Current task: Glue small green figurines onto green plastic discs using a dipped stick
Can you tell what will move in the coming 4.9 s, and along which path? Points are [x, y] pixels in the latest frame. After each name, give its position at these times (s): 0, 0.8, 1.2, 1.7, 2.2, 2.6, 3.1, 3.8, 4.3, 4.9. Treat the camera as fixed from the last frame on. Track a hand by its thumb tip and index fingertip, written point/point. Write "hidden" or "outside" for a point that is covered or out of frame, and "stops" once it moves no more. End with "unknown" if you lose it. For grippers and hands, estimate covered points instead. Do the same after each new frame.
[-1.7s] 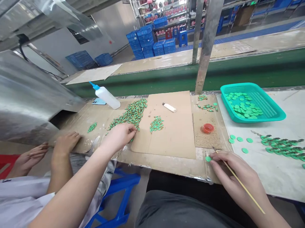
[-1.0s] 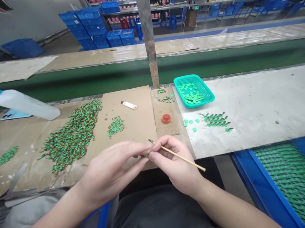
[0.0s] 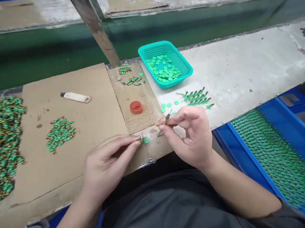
wooden glue stick with metal tip: [166, 119] [167, 117] [170, 115] [152, 116] [163, 117] [161, 126] [151, 131] [195, 141] [236, 144] outside
green plastic disc: [146, 140] [146, 140] [146, 140] [147, 140] [149, 141] hidden hidden [152, 149] [206, 104] [208, 107]
small green and gold figurine: [142, 139] [145, 139] [147, 139] [148, 140] [148, 140] hidden hidden [149, 145] [208, 102] [211, 105]
left hand: [137, 142]/[140, 141] [141, 142]/[146, 140] [144, 144]/[148, 141] [144, 141]/[147, 141] [144, 141]/[147, 140] [145, 143]/[146, 142] [143, 143]/[146, 143] [156, 146]/[146, 143] [208, 105]/[205, 106] [164, 108]/[162, 113]
right hand: [162, 126]/[165, 119] [158, 132]/[159, 139] [153, 133]/[156, 142] [143, 138]/[147, 146] [146, 133]/[152, 143] [146, 140]/[146, 146] [142, 142]/[143, 147] [175, 149]/[175, 156] [220, 146]/[216, 151] outside

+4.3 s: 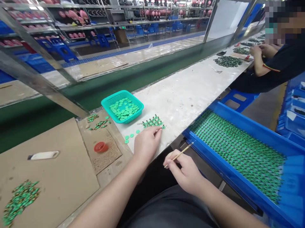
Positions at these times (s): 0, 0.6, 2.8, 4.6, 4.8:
wooden glue stick with metal tip: [179, 155] [180, 146] [101, 140] [93, 133] [93, 134]
green plastic disc: [127, 141] hidden [111, 177] stops
left hand: [162, 129]/[162, 129] [128, 141]/[129, 146] [110, 197]/[113, 184] [110, 195]/[113, 183] unknown
right hand: [168, 161]/[166, 166] [182, 146]/[169, 148] [90, 149]/[97, 154] [83, 146]/[93, 151] [83, 147]/[94, 152]

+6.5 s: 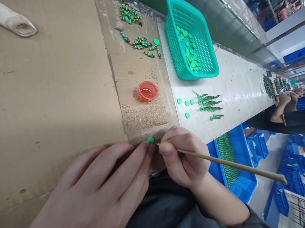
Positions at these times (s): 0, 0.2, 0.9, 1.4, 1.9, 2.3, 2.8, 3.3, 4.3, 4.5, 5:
wooden glue stick with metal tip: [219, 161] [231, 150] [189, 171] [195, 179] [198, 179] [199, 211] [211, 213] [205, 130] [194, 119] [194, 118] [198, 114]
green plastic disc: [151, 140] [150, 140] [150, 146] [147, 142] stops
small green and gold figurine: hidden hidden hidden hidden hidden hidden [155, 220] [154, 146] [166, 147] [165, 146] [163, 145]
left hand: [127, 186]/[150, 164] [130, 181]/[152, 160] [146, 182]/[154, 165] unknown
right hand: [163, 146]/[164, 163] [185, 141]/[179, 149] [158, 153]/[150, 163] [164, 164]/[163, 164] [170, 163]/[167, 169] outside/[143, 227] [182, 196]/[171, 200] [198, 143]/[201, 145] [189, 140]/[180, 143] [190, 140]/[181, 143] [189, 137]/[185, 141]

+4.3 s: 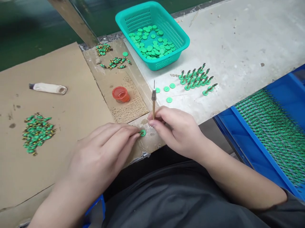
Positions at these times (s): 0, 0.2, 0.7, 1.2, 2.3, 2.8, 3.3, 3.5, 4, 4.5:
wooden glue stick with metal tip: [154, 103] [152, 102] [156, 97] [154, 96] [142, 97] [104, 124] [148, 108] [137, 120] [159, 98] [137, 111]
green plastic disc: [143, 133] [143, 133] [143, 133] [143, 133] [138, 134] hidden hidden hidden [141, 133] [138, 141]
small green and gold figurine: [140, 133] [140, 132] [140, 132] [141, 132] hidden hidden hidden hidden [139, 133] [134, 140]
right hand: [149, 122]/[149, 127] [150, 122]/[149, 127] [152, 120]/[153, 124] [152, 120]/[154, 126] [137, 125]/[146, 133] [134, 132]/[127, 139] [137, 131]/[135, 135] [138, 133]/[133, 140] [141, 121]/[149, 132] [134, 128]/[128, 133]

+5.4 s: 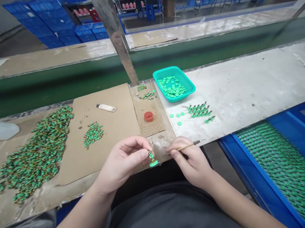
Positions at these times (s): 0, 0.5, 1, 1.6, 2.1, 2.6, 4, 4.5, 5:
wooden glue stick with metal tip: [187, 146] [219, 151] [237, 147] [268, 164] [201, 127] [170, 106] [163, 108] [164, 139] [163, 140]
green plastic disc: [154, 164] [193, 130] [203, 122] stops
small green and gold figurine: [151, 156] [193, 127] [205, 121] stops
green plastic disc: [180, 124] [180, 124] [180, 124] [170, 136] [152, 143] [152, 142] hidden [157, 144] [157, 144]
left hand: [154, 149]/[150, 154] [197, 125]/[192, 128] [189, 110]/[184, 112] [169, 135]/[170, 137] [148, 144]/[153, 140] [148, 156]/[153, 147] unknown
right hand: [172, 150]/[166, 154] [206, 154]/[200, 156] [229, 149]/[232, 131] [243, 150]/[244, 152] [184, 133]/[186, 133] [160, 109]/[159, 113] [146, 117]/[149, 121] [148, 141]/[149, 145] [147, 141]/[148, 145]

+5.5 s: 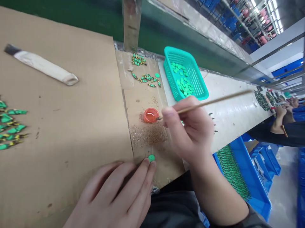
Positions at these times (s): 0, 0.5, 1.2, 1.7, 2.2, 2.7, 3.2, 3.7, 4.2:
wooden glue stick with metal tip: [205, 104] [180, 104] [210, 174] [204, 174] [207, 167] [206, 171] [188, 182] [191, 188] [196, 190]
green plastic disc: [151, 158] [151, 158] [152, 157] [152, 157] [152, 157] [157, 164] [158, 174] stops
left hand: [142, 188]/[154, 172] [148, 185]/[156, 168] [141, 198]/[155, 177] [141, 198]/[154, 179] [141, 199]/[157, 177] [153, 188]/[160, 173] [153, 192]/[157, 178] unknown
right hand: [164, 114]/[168, 127] [153, 106]/[159, 121] [172, 165]/[170, 174] [164, 167]/[167, 178] [171, 163]/[172, 172] [184, 162]/[176, 165] [164, 172]/[157, 176] [165, 181]/[164, 177] [175, 177]/[170, 178]

